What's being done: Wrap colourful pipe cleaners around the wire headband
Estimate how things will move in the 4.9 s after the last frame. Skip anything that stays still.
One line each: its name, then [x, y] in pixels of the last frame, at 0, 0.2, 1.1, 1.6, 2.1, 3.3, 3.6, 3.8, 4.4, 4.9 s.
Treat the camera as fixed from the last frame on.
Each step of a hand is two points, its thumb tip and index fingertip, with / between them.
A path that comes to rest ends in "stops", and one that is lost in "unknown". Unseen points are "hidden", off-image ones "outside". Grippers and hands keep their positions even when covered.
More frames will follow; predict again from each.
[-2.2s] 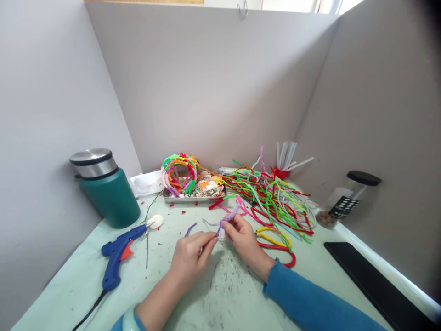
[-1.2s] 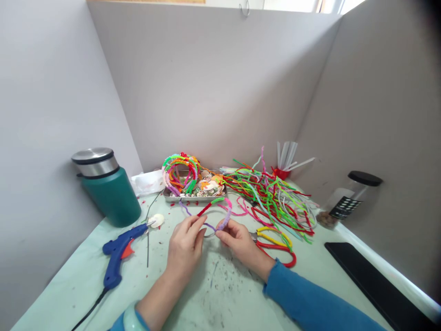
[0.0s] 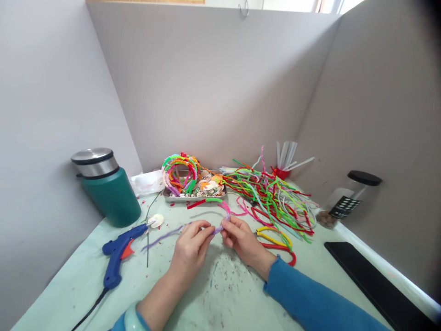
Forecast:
purple pipe cleaner: [176, 232] [174, 241] [200, 281] [200, 287] [195, 279] [210, 240] [196, 217] [195, 220] [197, 220] [192, 224]
left hand: [210, 236]/[217, 230] [211, 236]/[217, 229] [210, 240]/[214, 239] [209, 244]/[212, 242] [215, 239]/[216, 242] [214, 259]/[220, 260] [209, 244]/[214, 229] [208, 239]/[213, 229] [210, 237]/[216, 237] [210, 238]/[217, 238]

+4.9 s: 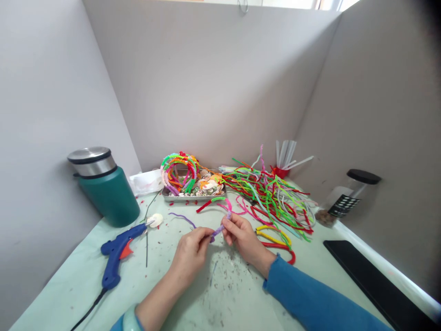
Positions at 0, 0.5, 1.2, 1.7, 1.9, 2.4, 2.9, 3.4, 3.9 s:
purple pipe cleaner: [192, 223] [185, 227] [191, 226] [205, 248] [179, 218] [173, 225] [172, 224] [175, 224] [174, 219]
left hand: [209, 237]/[216, 237] [205, 240]/[210, 241] [209, 238]/[213, 239] [211, 232]/[213, 244] [209, 230]/[211, 244] [207, 228]/[208, 237] [210, 235]/[212, 231] [208, 235]/[207, 233] [208, 235]/[210, 229]

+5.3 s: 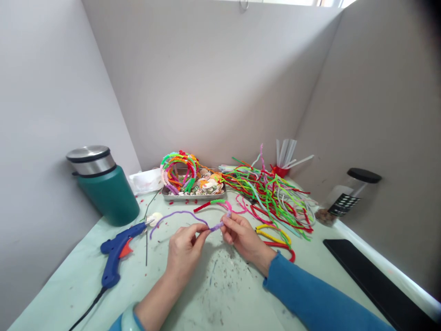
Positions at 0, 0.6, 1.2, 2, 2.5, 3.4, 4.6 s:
purple pipe cleaner: [179, 211] [179, 214] [184, 225] [189, 220] [183, 231] [205, 262] [173, 225]
left hand: [207, 231]/[208, 230] [207, 230]/[208, 231] [209, 234]/[214, 234] [208, 234]/[213, 230] [207, 237]/[215, 232] [211, 235]/[218, 230] [210, 232]/[211, 236]

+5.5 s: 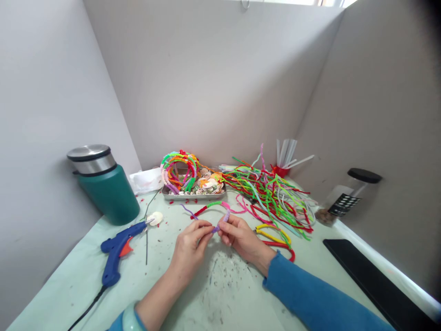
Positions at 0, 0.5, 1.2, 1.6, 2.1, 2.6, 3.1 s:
purple pipe cleaner: [194, 217] [208, 244] [209, 286] [181, 221] [186, 210] [189, 202] [206, 213]
left hand: [211, 233]/[218, 230] [209, 237]/[216, 226] [212, 239]/[217, 234] [213, 234]/[213, 238] [211, 230]/[212, 237] [209, 235]/[216, 225] [211, 233]/[218, 227]

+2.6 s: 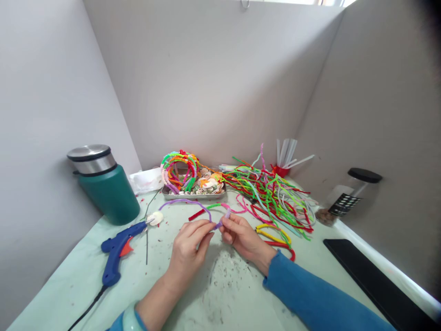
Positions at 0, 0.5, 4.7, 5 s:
purple pipe cleaner: [189, 202] [206, 212] [199, 245] [198, 243]

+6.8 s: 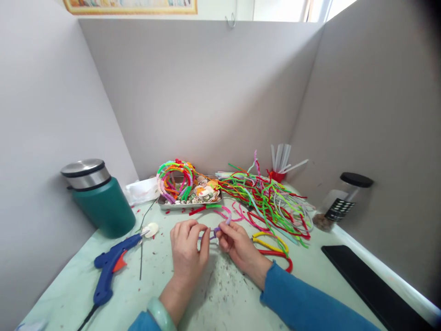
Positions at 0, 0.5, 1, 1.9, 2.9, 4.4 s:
wire headband wrapped in colourful pipe cleaners: [229, 215] [229, 211] [234, 212] [241, 254] [249, 243] [245, 252]
purple pipe cleaner: [203, 238] [193, 238] [193, 230] [192, 235] [215, 233] [185, 238]
left hand: [207, 232]/[208, 230] [217, 239]/[219, 227] [215, 231]/[215, 237] [211, 229]/[210, 246] [216, 234]/[213, 228] [212, 232]/[209, 235]
right hand: [222, 223]/[222, 229] [222, 227]/[221, 229] [221, 226]/[221, 228] [217, 234]/[214, 233] [219, 227]/[218, 227] [215, 235]/[214, 236]

